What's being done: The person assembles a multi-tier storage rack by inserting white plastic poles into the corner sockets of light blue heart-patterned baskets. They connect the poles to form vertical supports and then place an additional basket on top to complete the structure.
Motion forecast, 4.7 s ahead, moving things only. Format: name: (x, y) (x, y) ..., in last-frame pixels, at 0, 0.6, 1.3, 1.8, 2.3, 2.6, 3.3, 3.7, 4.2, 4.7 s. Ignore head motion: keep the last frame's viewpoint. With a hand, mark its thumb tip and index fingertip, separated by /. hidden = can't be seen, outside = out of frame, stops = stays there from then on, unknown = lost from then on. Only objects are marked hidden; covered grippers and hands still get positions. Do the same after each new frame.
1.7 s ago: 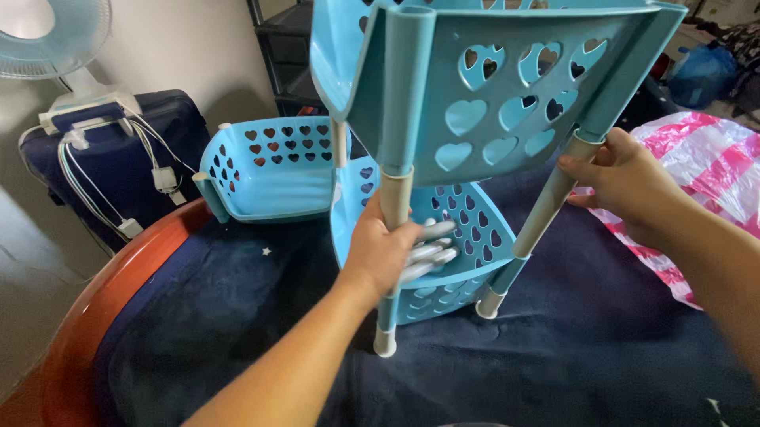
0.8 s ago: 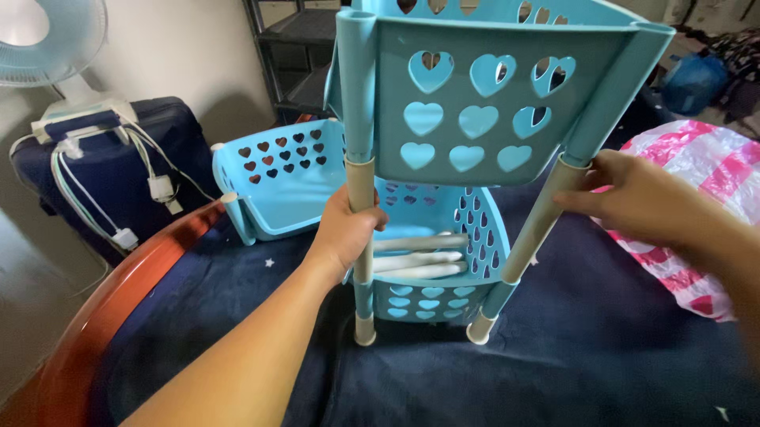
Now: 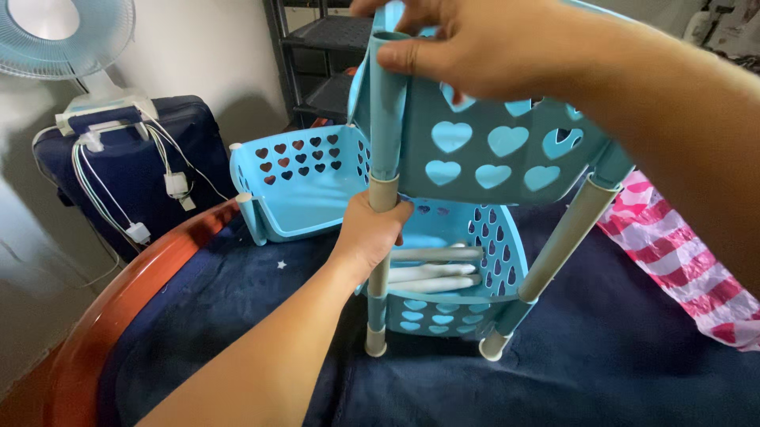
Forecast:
light blue basket rack with white poles: (465, 192) (461, 194) (460, 194) (463, 199) (465, 200) (468, 197) (446, 196) (441, 202) (432, 204) (428, 207)
left hand: (409, 206)/(405, 215) (409, 206)/(404, 208) (408, 204)/(405, 206) (390, 184)/(391, 178) (377, 289)/(371, 267) (384, 287)/(375, 266) (487, 9)/(462, 32) (483, 21)/(460, 75) (447, 51)/(422, 102) (456, 42)/(443, 95)
right hand: (393, 54)/(381, 21) (383, 67)/(373, 48) (374, 74)/(365, 45) (394, 62)/(399, 69) unknown

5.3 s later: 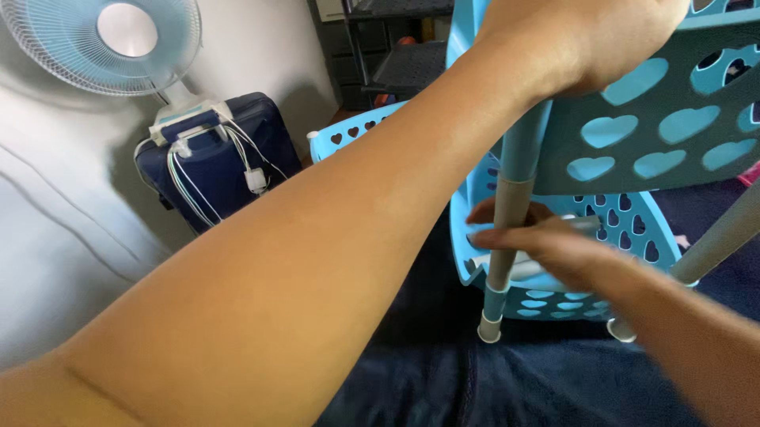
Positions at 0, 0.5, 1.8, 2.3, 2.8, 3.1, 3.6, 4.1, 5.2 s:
light blue basket rack with white poles: (594, 187) (606, 187) (623, 184) (618, 185) (600, 183) (601, 185) (668, 179) (674, 170) (688, 185)
left hand: outside/(623, 49) outside/(645, 31) outside/(640, 36) outside/(655, 49) outside/(634, 59) outside/(641, 43) outside/(745, 13) (593, 117)/(566, 3) outside
right hand: (481, 234)/(478, 220) (473, 219)/(484, 228) (479, 201)/(490, 221) (499, 266)/(482, 254) (461, 219)/(491, 238) (468, 211)/(488, 232) (628, 247)/(622, 238) outside outside/(744, 200)

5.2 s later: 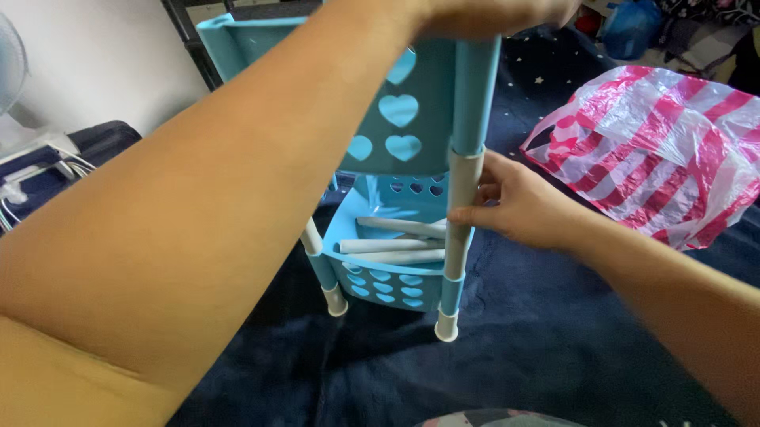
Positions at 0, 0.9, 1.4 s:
light blue basket rack with white poles: (398, 168) (387, 176) (384, 180)
left hand: (528, 3)/(511, 28) (500, 39)/(512, 37) (504, 47)/(531, 7)
right hand: (457, 218)/(455, 175) (421, 218)/(441, 215) (417, 233)/(421, 228)

